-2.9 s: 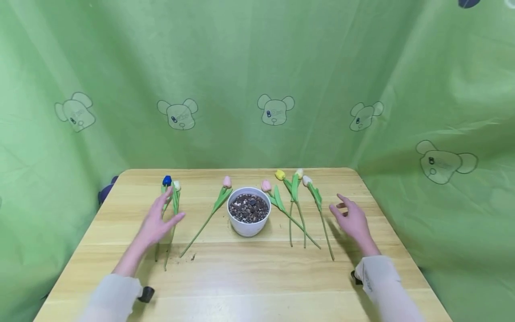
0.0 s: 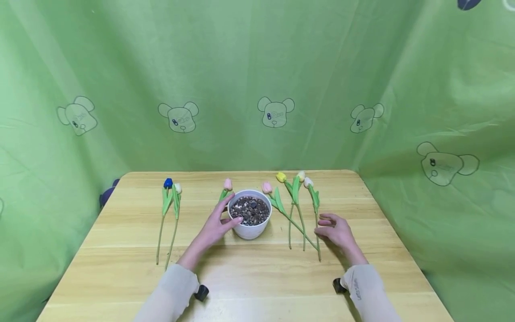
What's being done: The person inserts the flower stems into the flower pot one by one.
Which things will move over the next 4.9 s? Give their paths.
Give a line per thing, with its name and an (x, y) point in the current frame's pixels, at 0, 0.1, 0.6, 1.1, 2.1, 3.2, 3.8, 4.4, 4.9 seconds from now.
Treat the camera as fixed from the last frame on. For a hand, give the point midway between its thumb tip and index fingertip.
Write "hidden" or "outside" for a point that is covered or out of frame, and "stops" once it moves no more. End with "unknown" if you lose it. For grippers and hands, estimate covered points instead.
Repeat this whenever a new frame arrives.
pale pink-white tulip: (315, 209) (316, 210) (311, 210) (311, 209) (312, 206) (321, 179) (310, 164) (279, 156) (265, 155)
right hand: (328, 221) (328, 222) (323, 223) (324, 223) (324, 219) (326, 196) (311, 183) (283, 173) (269, 174)

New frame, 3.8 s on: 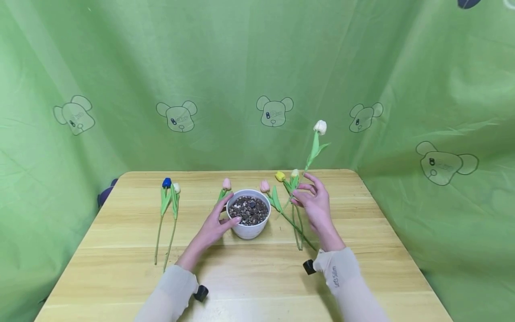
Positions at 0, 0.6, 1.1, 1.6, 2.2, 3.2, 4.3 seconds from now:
pale pink-white tulip: (309, 164) (278, 155) (264, 155) (254, 159) (246, 161) (238, 166) (240, 164)
right hand: (310, 182) (282, 173) (269, 173) (262, 176) (256, 180) (251, 193) (251, 189)

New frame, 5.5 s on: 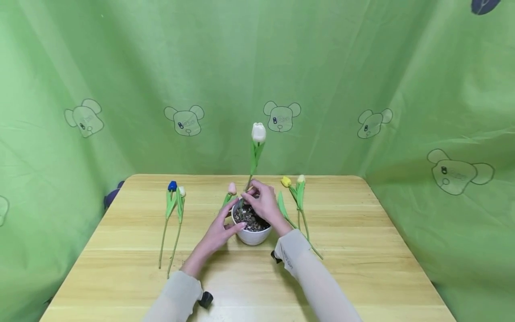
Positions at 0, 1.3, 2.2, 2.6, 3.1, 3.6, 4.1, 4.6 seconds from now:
pale pink-white tulip: (253, 169) (250, 169) (242, 169) stops
right hand: (257, 194) (254, 195) (255, 194) (265, 189) (316, 196) (321, 215) (316, 220) (320, 214)

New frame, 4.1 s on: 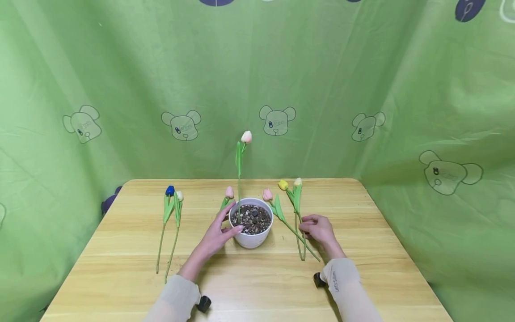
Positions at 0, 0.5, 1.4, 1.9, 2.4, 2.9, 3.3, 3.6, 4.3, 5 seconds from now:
yellow tulip: (296, 210) (302, 207) (301, 184) (293, 175) (281, 167) (268, 166) (263, 166) (258, 169) (250, 175) (250, 174)
right hand: (313, 222) (317, 216) (312, 198) (302, 189) (289, 182) (276, 180) (271, 180) (267, 183) (263, 191) (260, 191)

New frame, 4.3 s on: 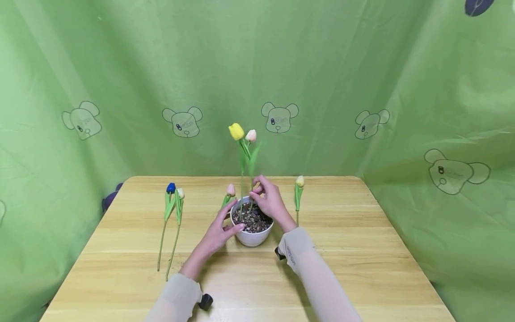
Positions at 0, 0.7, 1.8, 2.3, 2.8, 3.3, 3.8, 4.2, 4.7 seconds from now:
right hand: (264, 189) (262, 189) (264, 186) (276, 186) (314, 199) (315, 213) (311, 216) stops

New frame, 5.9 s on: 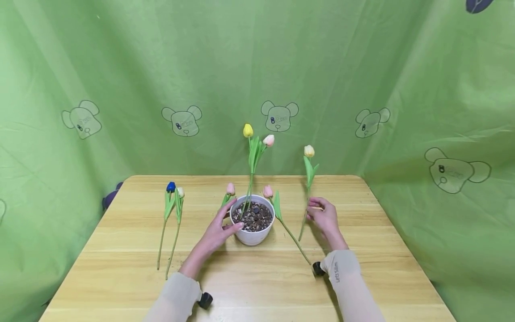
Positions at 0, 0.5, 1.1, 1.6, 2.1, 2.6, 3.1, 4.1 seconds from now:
cream tulip: (309, 187) (315, 180) (313, 171) (304, 160) (294, 155) (285, 160) (281, 161) (263, 169)
right hand: (320, 202) (323, 196) (319, 188) (307, 181) (299, 175) (290, 178) (287, 180) (274, 189)

